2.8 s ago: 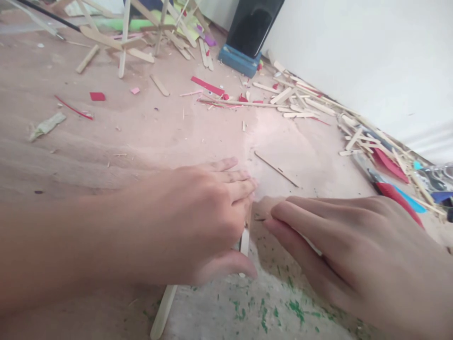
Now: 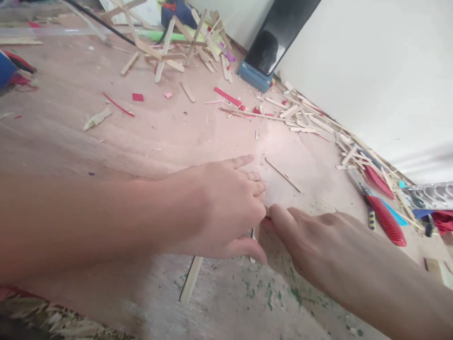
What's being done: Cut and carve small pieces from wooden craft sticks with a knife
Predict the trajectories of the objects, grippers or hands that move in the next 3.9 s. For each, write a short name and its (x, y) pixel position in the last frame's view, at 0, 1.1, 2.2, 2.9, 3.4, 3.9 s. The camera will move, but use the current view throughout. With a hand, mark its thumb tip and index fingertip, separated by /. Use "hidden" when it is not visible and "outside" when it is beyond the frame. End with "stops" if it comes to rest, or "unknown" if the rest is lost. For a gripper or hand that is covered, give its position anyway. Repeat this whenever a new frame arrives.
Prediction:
metal craft knife: (268, 212) (286, 221) (280, 219) (280, 217) (277, 213) (277, 218)
left hand: (267, 255)/(245, 218) (266, 259)/(244, 215) (269, 258)/(247, 211) (266, 260)/(245, 213) (267, 257)/(256, 211) (268, 258)/(249, 212)
right hand: (292, 230)/(281, 241) (290, 228)/(283, 227) (284, 227)/(287, 235) (304, 221)/(294, 232) (324, 208)/(290, 219) (276, 221)/(303, 244)

